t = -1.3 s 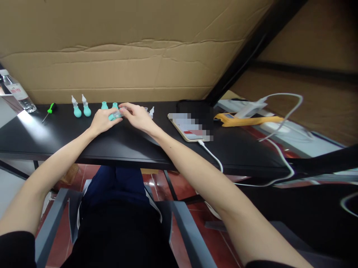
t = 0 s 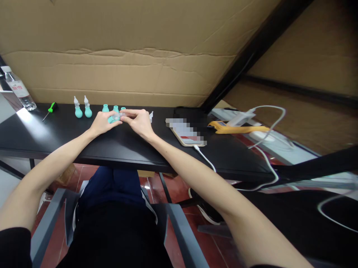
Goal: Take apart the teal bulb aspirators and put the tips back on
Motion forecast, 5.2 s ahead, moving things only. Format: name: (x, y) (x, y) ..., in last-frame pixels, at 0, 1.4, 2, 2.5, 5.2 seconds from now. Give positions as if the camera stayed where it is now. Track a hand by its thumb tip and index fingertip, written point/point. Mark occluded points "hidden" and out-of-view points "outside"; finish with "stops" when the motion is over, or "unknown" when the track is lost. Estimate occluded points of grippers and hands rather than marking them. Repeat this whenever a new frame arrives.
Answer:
right hand: (119, 119)/(117, 113) (130, 116)/(127, 118) (129, 114)/(125, 113) (121, 116)/(124, 116) unknown

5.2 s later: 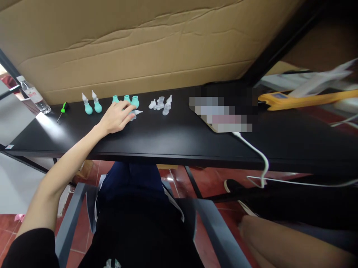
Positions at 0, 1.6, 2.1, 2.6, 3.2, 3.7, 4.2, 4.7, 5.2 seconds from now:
teal bulb aspirator: (122, 119) (122, 119) (122, 119) (122, 119) (125, 118) (118, 96) (121, 101) stops
clear plastic aspirator connector: hidden (166, 109) (166, 109) (166, 109) (147, 113) (147, 107) (141, 92) (137, 88) (136, 92)

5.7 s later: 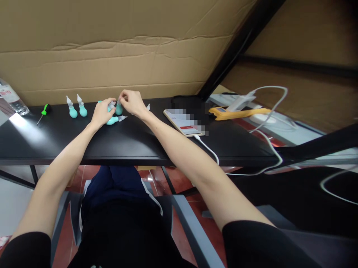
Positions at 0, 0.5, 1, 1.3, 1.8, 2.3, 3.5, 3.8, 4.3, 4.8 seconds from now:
left hand: (112, 109)/(117, 101) (117, 109)/(115, 95) (117, 108)/(115, 96) (117, 108)/(115, 97) (117, 107)/(116, 101) (116, 108)/(116, 101) (116, 106)/(118, 99) (119, 104)/(118, 100) stops
right hand: (121, 100)/(117, 102) (117, 100)/(117, 101) (117, 104)/(118, 104) (118, 101)/(117, 105) (119, 101)/(116, 105) (131, 97)/(130, 98) (116, 95)/(113, 96) (119, 96)/(115, 98) (126, 99)/(118, 100) (123, 98)/(119, 99)

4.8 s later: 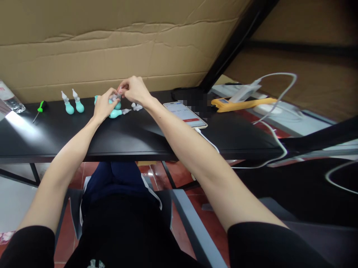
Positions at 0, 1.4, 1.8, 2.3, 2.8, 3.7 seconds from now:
white pointed aspirator tip: hidden (143, 105) (143, 104) (122, 85) (114, 93) (112, 97)
left hand: (117, 100)/(117, 96) (111, 103)/(114, 97) (113, 101)/(114, 94) (118, 99)/(112, 89) (114, 98)/(112, 94) (109, 102)/(109, 101)
right hand: (121, 93)/(116, 94) (135, 89)/(135, 88) (138, 104)/(143, 98) (118, 83)/(119, 84) (110, 99)/(112, 94) (115, 103)/(115, 104)

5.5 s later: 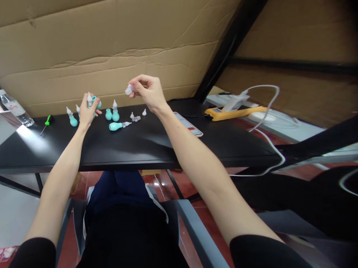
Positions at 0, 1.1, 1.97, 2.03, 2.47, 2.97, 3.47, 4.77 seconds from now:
teal bulb aspirator: (89, 105) (105, 110) (105, 111) (105, 110) (105, 112) (98, 111) (104, 112) (109, 111)
teal bulb aspirator: (97, 103) (108, 109) (110, 110) (110, 110) (110, 111) (101, 108) hidden (112, 109)
teal bulb aspirator: (109, 115) (109, 115) (109, 115) (109, 115) (109, 115) (109, 115) (109, 115) (117, 109)
white pointed aspirator tip: (89, 97) (110, 105) (110, 107) (109, 106) (109, 108) (101, 106) (107, 107) (112, 107)
clear plastic aspirator connector: (129, 90) (114, 104) (115, 105) (115, 104) (114, 105) (104, 103) (109, 105) (115, 102)
clear plastic aspirator connector: (137, 118) (137, 118) (137, 118) (137, 118) (137, 118) (137, 118) hidden (118, 101)
left hand: (106, 96)/(99, 96) (116, 106)/(112, 104) (118, 110)/(113, 107) (118, 110)/(114, 108) (117, 112)/(115, 110) (109, 108)/(103, 108) (111, 116)/(107, 109) (123, 111)/(116, 105)
right hand: (123, 80)/(126, 88) (108, 105)/(112, 103) (111, 108)/(110, 106) (111, 108)/(109, 104) (112, 106)/(108, 106) (127, 117)/(130, 115) (133, 124)/(132, 119) (114, 105)/(111, 100)

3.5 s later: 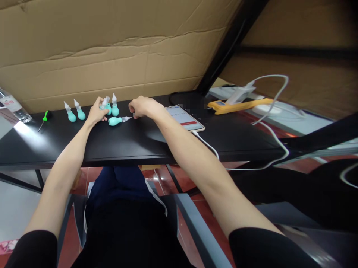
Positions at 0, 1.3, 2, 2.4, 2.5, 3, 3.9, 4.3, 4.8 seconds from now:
teal bulb aspirator: hidden (110, 104) (104, 99) (101, 98) (100, 98) (101, 98) (101, 99) (102, 98) (104, 100)
teal bulb aspirator: (109, 109) (116, 104) (114, 93) (111, 95) (111, 95) (112, 96) (111, 97) (113, 95) (114, 96)
white pointed aspirator tip: (105, 102) (111, 101) (100, 95) (97, 96) (96, 96) (97, 96) (95, 94) (96, 94) (100, 98)
clear plastic aspirator connector: (107, 99) (113, 96) (98, 88) (97, 88) (96, 88) (98, 88) (98, 90) (98, 89) (101, 91)
clear plastic aspirator connector: hidden (117, 94) (124, 84) (122, 89) (121, 89) (122, 90) (120, 91) (121, 90) (123, 91)
left hand: (109, 111)/(105, 104) (122, 105)/(115, 99) (116, 97)/(106, 93) (113, 97)/(108, 94) (112, 97)/(107, 95) (113, 96)/(109, 97) (108, 91)/(108, 100) (110, 91)/(110, 96) (113, 95)/(108, 97)
right hand: (132, 119)/(132, 114) (112, 99)/(110, 94) (117, 83)/(121, 80) (113, 88)/(121, 85) (113, 89)/(120, 86) (113, 93)/(119, 88) (110, 92)/(119, 89) (112, 86)/(119, 87) (114, 85)/(120, 90)

